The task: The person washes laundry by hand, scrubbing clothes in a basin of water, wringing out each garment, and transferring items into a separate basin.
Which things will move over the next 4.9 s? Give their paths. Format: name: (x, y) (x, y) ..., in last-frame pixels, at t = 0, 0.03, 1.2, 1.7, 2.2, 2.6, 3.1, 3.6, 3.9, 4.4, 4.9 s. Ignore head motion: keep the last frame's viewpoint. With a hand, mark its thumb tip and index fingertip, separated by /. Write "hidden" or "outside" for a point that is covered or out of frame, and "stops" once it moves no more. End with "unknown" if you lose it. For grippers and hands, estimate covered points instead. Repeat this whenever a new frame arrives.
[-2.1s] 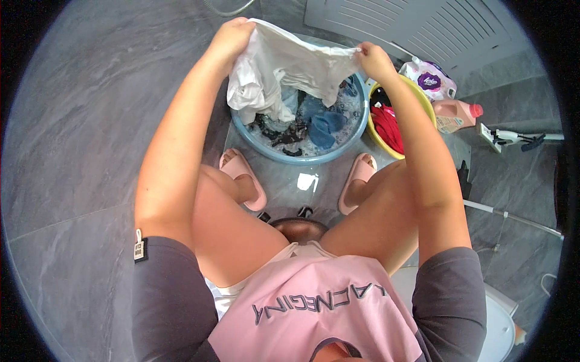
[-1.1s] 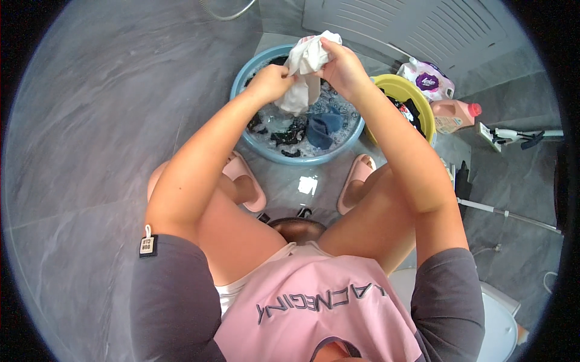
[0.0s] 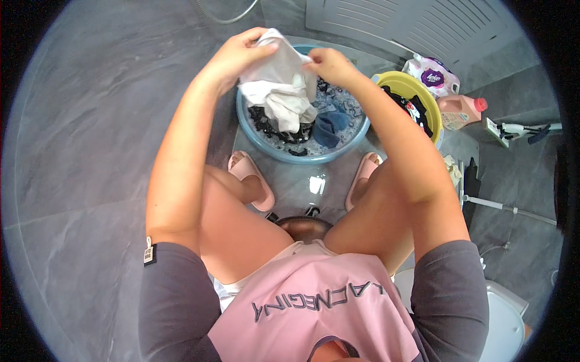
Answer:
white garment: (279, 81) (277, 81) (297, 71) (293, 102) (299, 116) (296, 121) (301, 81) (303, 43) (290, 84) (298, 111) (300, 113)
left hand: (276, 44)/(279, 39) (270, 49)/(271, 42) (248, 39)/(264, 39) (259, 85)/(259, 93) (288, 102)/(278, 106) (290, 113)/(280, 118) (287, 43)/(293, 46) outside (269, 64)/(267, 64) (289, 110)/(283, 109) (285, 105)/(277, 103)
right hand: (303, 68)/(311, 65) (308, 63)/(314, 62) (367, 39)/(355, 38) (324, 77)/(326, 92) (312, 102)/(316, 113) (304, 118)/(307, 119) (318, 34)/(305, 48) outside (313, 59)/(312, 72) (306, 110)/(311, 121) (322, 107)/(326, 111)

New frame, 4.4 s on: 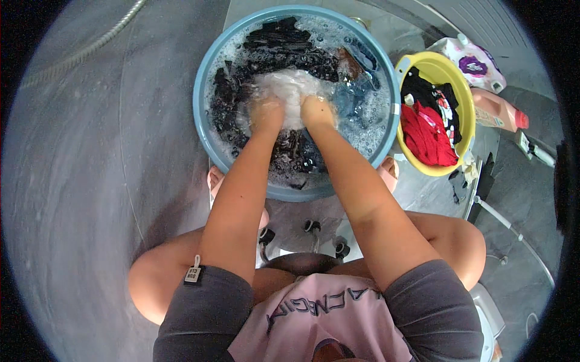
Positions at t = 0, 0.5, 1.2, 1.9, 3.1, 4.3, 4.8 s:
white garment: (290, 94) (294, 100) (279, 156) (322, 61) (343, 144) (308, 167) (308, 159)
left hand: (278, 96)/(269, 92) (271, 92)/(259, 88) (184, 92)/(193, 72) (330, 128)/(309, 73) outside (311, 36)/(284, 11) (340, 26)/(323, 11)
right hand: (302, 94)/(309, 105) (325, 90)/(330, 92) (397, 121)/(364, 77) unknown

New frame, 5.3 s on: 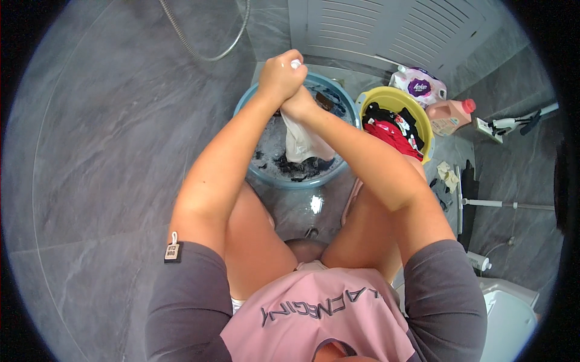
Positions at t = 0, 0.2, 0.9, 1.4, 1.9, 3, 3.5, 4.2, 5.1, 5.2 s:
white garment: (299, 125) (292, 94) (308, 80) (296, 84) (274, 49) (311, 54) (317, 57) (293, 57) (297, 86) (296, 84)
left hand: (300, 66)/(299, 60) (286, 59)/(273, 34) (325, 99)/(319, 90) (319, 101)/(317, 90) (297, 73)/(299, 58) (318, 82)/(309, 72) (315, 77)/(310, 66) (289, 70)/(292, 62) (285, 91)/(282, 76) (278, 84)/(274, 80)
right hand: (269, 97)/(270, 88) (274, 77)/(271, 70) (290, 55)/(296, 54) (277, 67)/(293, 49) (278, 99)/(272, 84) (277, 116)/(284, 113) (277, 115)/(285, 114) (303, 80)/(315, 58) (329, 76)/(324, 95) (334, 68)/(318, 85)

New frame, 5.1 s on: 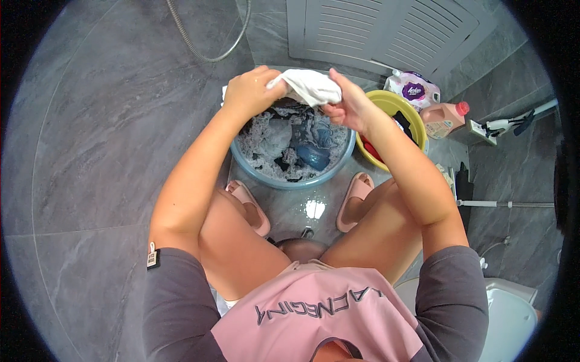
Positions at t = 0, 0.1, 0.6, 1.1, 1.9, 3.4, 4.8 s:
white garment: (297, 85) (296, 83) (287, 119) (295, 126) (280, 129) (279, 156) (299, 125)
left hand: (285, 90)/(283, 75) (278, 83)/(274, 79) (284, 96)/(302, 110) (290, 145)/(298, 98) (268, 103)/(288, 137) (297, 130)/(322, 153) (283, 134)/(284, 122)
right hand: (328, 75)/(323, 94) (334, 68)/(318, 84) (314, 115)/(309, 91) (321, 133)/(313, 129) (305, 124)/(302, 100) (313, 133)/(292, 122) (318, 130)/(315, 121)

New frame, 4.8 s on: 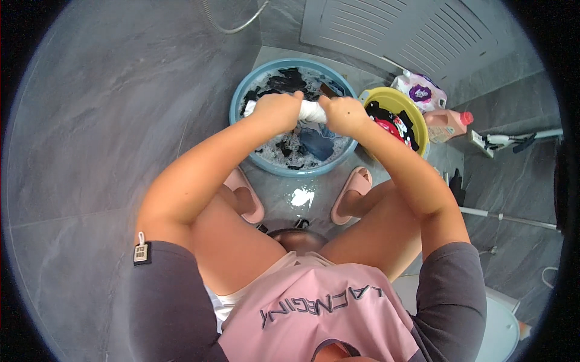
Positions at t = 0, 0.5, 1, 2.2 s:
white garment: (308, 111) (295, 88) (296, 95) (275, 53)
left hand: (290, 119)/(292, 106) (300, 71)/(298, 67) (301, 79)/(304, 75) (276, 55)/(273, 43)
right hand: (327, 119)/(326, 109) (292, 116)/(286, 112) (287, 114)/(281, 112) (311, 82)/(327, 65)

